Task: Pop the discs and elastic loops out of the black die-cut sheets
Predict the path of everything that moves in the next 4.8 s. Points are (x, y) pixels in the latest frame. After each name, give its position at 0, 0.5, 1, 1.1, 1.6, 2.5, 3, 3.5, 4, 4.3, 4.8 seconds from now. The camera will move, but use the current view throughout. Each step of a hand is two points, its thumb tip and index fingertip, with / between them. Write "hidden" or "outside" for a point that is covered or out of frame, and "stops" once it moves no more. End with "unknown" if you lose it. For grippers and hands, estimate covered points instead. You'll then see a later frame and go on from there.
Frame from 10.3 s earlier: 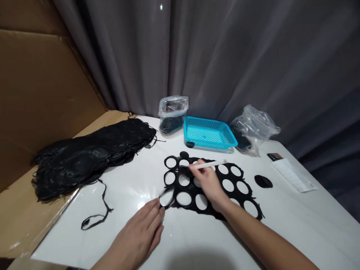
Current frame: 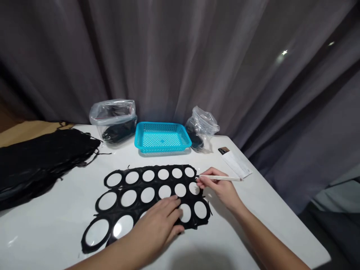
white pen-shaped craft tool: (220, 178) (213, 184) (216, 166) (214, 163) (210, 162) (211, 152) (226, 211) (228, 221) (222, 245) (239, 179) (210, 224)
black die-cut sheet with round holes: (153, 198) (154, 194) (156, 192) (156, 193) (156, 192) (157, 192) (159, 192) (159, 193) (159, 193) (159, 194) (157, 196)
black elastic loop: hidden (196, 186) (203, 168) (200, 169) hidden hidden hidden hidden hidden hidden hidden
black elastic loop: hidden hidden hidden hidden (193, 167) (199, 156) hidden hidden hidden hidden hidden
black elastic loop: hidden hidden hidden hidden hidden hidden (201, 205) (203, 205) (201, 207) (217, 171) hidden
left hand: (183, 225)/(183, 215) (187, 218)/(198, 200) (185, 218)/(198, 199) (187, 220)/(198, 198) (191, 225)/(200, 197) (189, 214)/(200, 194) (190, 237)/(205, 217) (190, 238)/(207, 218) (190, 238)/(206, 219) (189, 246)/(206, 222) (175, 256)/(191, 226)
right hand: (200, 177)/(201, 180) (199, 187)/(201, 190) (208, 166)/(207, 169) (206, 161)/(207, 165) (200, 164)/(201, 167) (208, 153)/(206, 156) (211, 210)/(212, 216) (209, 217)/(212, 223) (211, 212)/(206, 214) (222, 175)/(220, 179) (193, 222)/(194, 227)

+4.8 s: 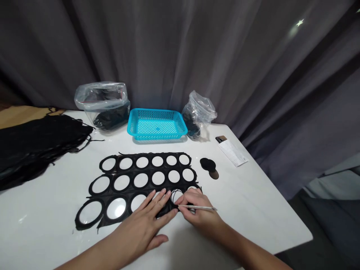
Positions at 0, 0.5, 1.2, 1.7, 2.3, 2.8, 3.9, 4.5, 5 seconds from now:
white pen-shaped craft tool: (198, 208) (193, 237) (195, 180) (195, 183) (194, 186) (193, 191) (182, 187) (190, 173) (190, 174)
bunch of black elastic loops: hidden hidden (173, 195) (171, 197) (166, 198) (169, 196) (167, 197) hidden hidden
left hand: (164, 235)/(180, 209) (164, 234)/(179, 209) (167, 204)/(164, 203) (169, 198)/(165, 201) (164, 189)/(164, 198) (167, 200)/(165, 210) (161, 198)/(165, 201) (168, 204)/(174, 186) (167, 205)/(174, 187)
right hand: (182, 206)/(183, 211) (183, 209)/(178, 213) (177, 189)/(185, 191) (175, 191)/(181, 194) (173, 195)/(177, 198) (170, 199)/(175, 203) (170, 197)/(172, 196) (178, 175)/(180, 178) (176, 181)/(177, 183)

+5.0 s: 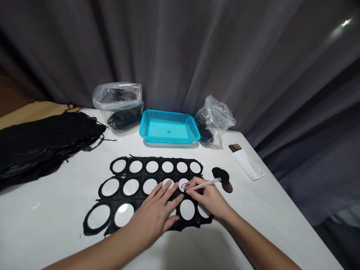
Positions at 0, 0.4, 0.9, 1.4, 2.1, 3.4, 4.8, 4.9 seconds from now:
white pen-shaped craft tool: (204, 184) (198, 195) (213, 160) (205, 173) (217, 171) (198, 166) (213, 145) (219, 143)
bunch of black elastic loops: hidden hidden hidden hidden (158, 173) (167, 173) (152, 174) (151, 173)
black elastic loop: (184, 186) (184, 187) (197, 168) (186, 193) hidden hidden hidden hidden
black elastic loop: hidden hidden hidden hidden hidden (182, 168) (192, 154) (208, 146)
left hand: (175, 215)/(185, 196) (177, 214)/(185, 195) (174, 214)/(184, 197) (188, 199)/(186, 162) (166, 167)/(166, 154) (171, 189)/(179, 176) (163, 195)/(168, 176) (161, 195)/(167, 177)
right hand: (188, 190)/(189, 193) (187, 196)/(185, 199) (210, 155)/(211, 160) (187, 187)/(194, 190) (197, 178)/(194, 178) (184, 170)/(187, 174) (206, 144)/(205, 148) (212, 144)/(212, 148)

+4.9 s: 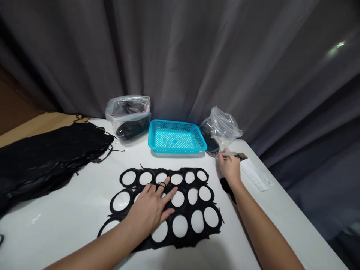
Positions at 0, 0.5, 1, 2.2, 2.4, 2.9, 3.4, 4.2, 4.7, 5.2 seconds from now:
white pen-shaped craft tool: (227, 154) (190, 179) (191, 182) (194, 203) (197, 205) (191, 224) (224, 169) (208, 192) (207, 214) (204, 240)
black die-cut sheet with round holes: (167, 200) (166, 202) (166, 202) (167, 203) (168, 204) (168, 202) (169, 205) (171, 218) (173, 211) (170, 206)
bunch of black elastic loops: (161, 185) (160, 187) (161, 188) (157, 203) (155, 202) (159, 208) (159, 206) (168, 208) (159, 210) (159, 235)
black elastic loop: hidden hidden hidden (176, 200) (177, 201) (176, 201) (205, 166) (182, 214) hidden hidden
left hand: (172, 209)/(177, 189) (171, 212)/(175, 189) (170, 214)/(175, 190) (162, 225)/(174, 208) (160, 222)/(171, 207) (167, 231)/(174, 212) (158, 218)/(172, 210) (176, 197)/(181, 196) (163, 228)/(172, 220) (165, 265)/(178, 246)
right hand: (220, 155)/(220, 158) (177, 184)/(176, 186) (177, 185)/(178, 189) (180, 207)/(181, 212) (180, 208)/(182, 213) (178, 216)/(176, 220) (208, 167)/(208, 172) (182, 205)/(189, 206) (188, 219)/(191, 225) (187, 240)/(190, 248)

